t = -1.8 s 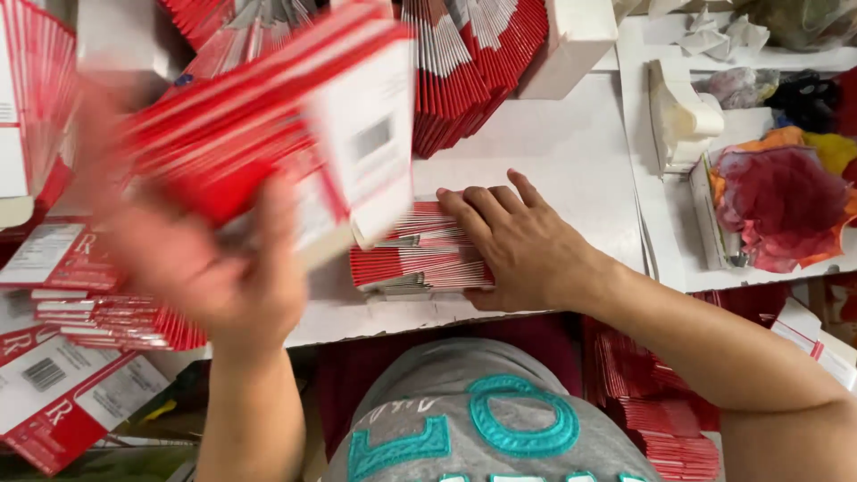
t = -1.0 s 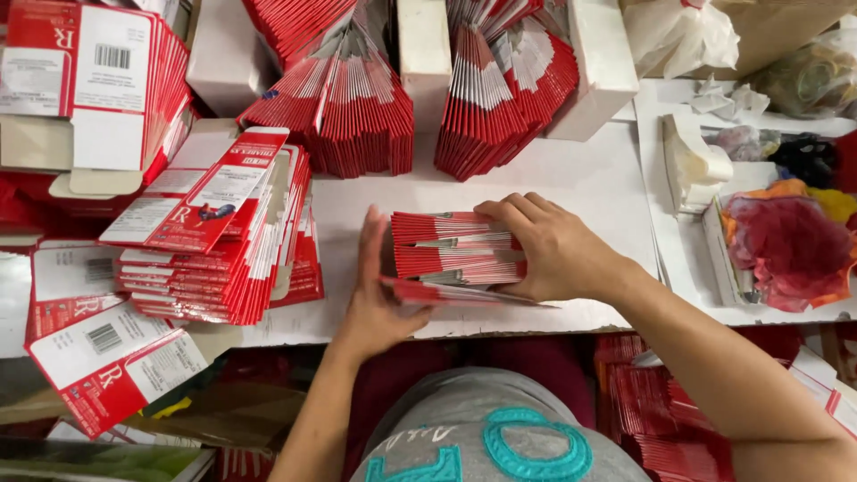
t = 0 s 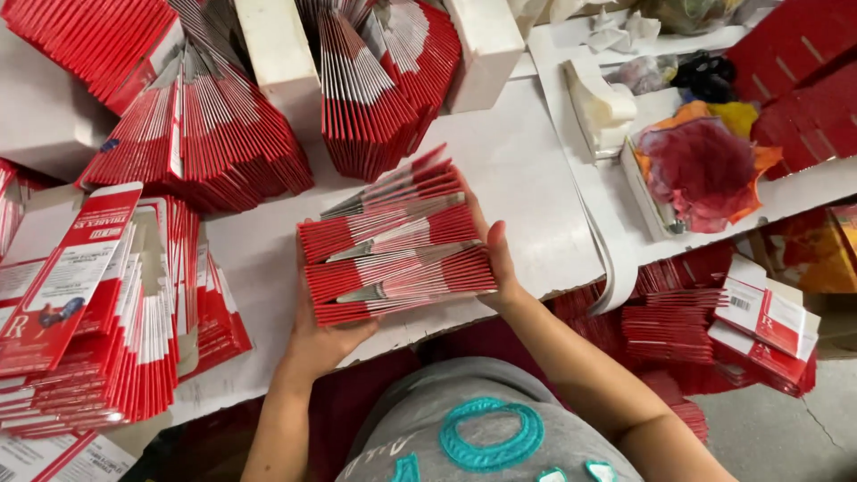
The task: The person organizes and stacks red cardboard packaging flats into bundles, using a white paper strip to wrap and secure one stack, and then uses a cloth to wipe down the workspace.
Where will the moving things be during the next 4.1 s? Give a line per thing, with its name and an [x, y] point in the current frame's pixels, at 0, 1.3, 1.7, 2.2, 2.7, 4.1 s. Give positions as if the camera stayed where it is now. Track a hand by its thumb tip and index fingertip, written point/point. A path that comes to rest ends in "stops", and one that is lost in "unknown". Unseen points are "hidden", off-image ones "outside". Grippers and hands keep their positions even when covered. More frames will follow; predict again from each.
stack of red and white carton flats: [395, 248] [390, 280] [387, 276] [382, 266] [381, 264] [379, 282]
left hand: [383, 329]/[306, 240] [381, 346]/[324, 277] [370, 336]/[290, 250] [379, 338]/[351, 292] [376, 330]/[341, 286] [384, 354]/[315, 269]
right hand: [506, 236]/[455, 178] [425, 202]/[377, 206] [468, 200]/[414, 206] [500, 222]/[441, 176] [493, 234]/[438, 193] [413, 385]/[349, 252]

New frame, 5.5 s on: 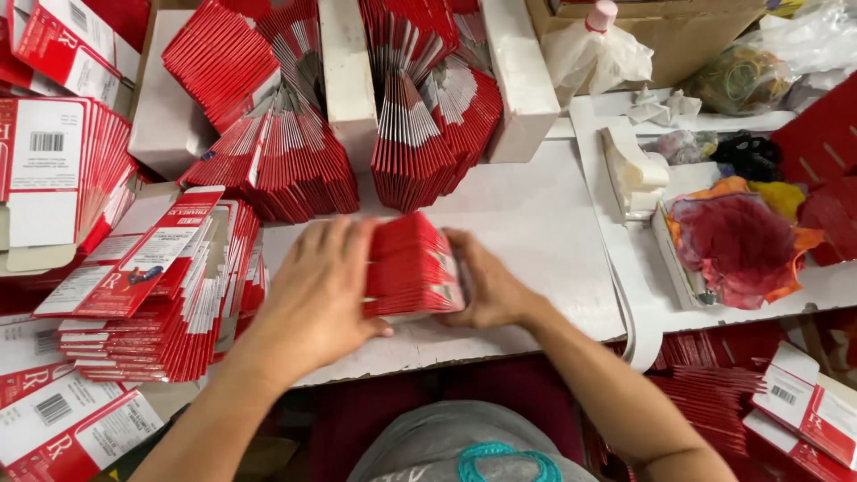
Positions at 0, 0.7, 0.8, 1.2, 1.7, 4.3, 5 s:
stack of red and white carton flats: [406, 268] [412, 287] [412, 296] [419, 290] [415, 288] hidden hidden
white paper strip: [617, 241] [617, 241] [617, 241] [626, 230] [629, 256] [556, 252] [559, 249]
left hand: [390, 334]/[371, 211] [400, 342]/[383, 273] [396, 342]/[382, 278] [401, 339]/[381, 275] [400, 342]/[380, 267] unknown
right hand: [442, 318]/[441, 229] [483, 312]/[484, 204] [548, 251]/[572, 195] [612, 242]/[623, 242] [614, 233]/[633, 214] [552, 168]/[564, 147] [544, 166]/[557, 149]

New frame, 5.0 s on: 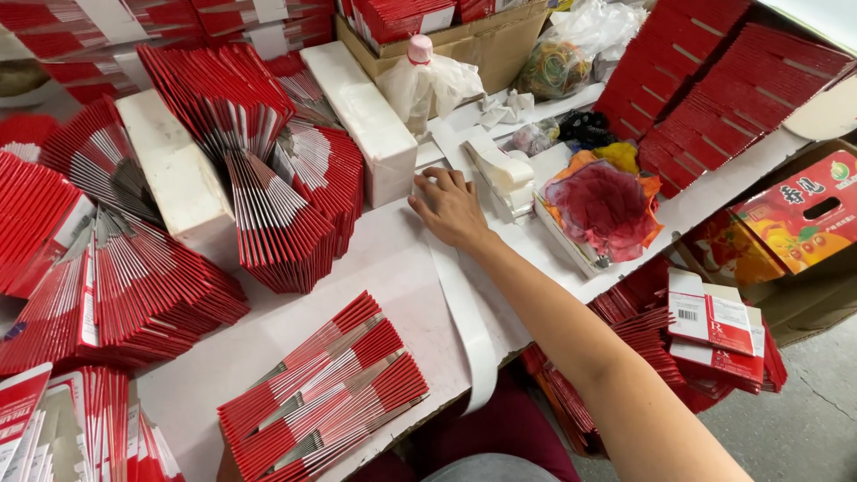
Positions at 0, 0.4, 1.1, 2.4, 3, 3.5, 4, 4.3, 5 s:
stack of red and white carton flats: hidden [317, 385] [330, 370] [325, 372] [322, 392] [314, 376] [321, 379] [314, 388] [308, 390]
white paper strip: [453, 281] [463, 274] [452, 279] [400, 310] stops
right hand: [412, 201]/[417, 181] [413, 202]/[418, 184] [432, 289]/[435, 239] [393, 294]/[382, 214] [409, 386]/[375, 291] [412, 401]/[361, 304] [361, 440]/[286, 294] [348, 467]/[254, 342] outside/[165, 390]

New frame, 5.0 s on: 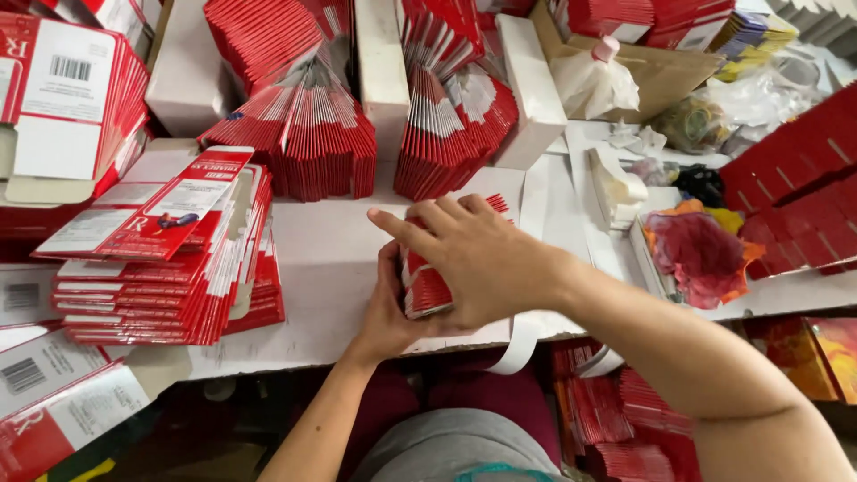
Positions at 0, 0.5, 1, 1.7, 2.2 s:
stack of red and white carton flats: [449, 261] [414, 269] stops
left hand: [457, 323]/[408, 232] [420, 306]/[421, 233] [387, 335]/[332, 227] [401, 329]/[381, 291] [392, 333]/[374, 274]
right hand: [411, 354]/[377, 200] [454, 320]/[460, 208] [455, 315]/[458, 226] [458, 306]/[475, 211] [467, 311]/[478, 220]

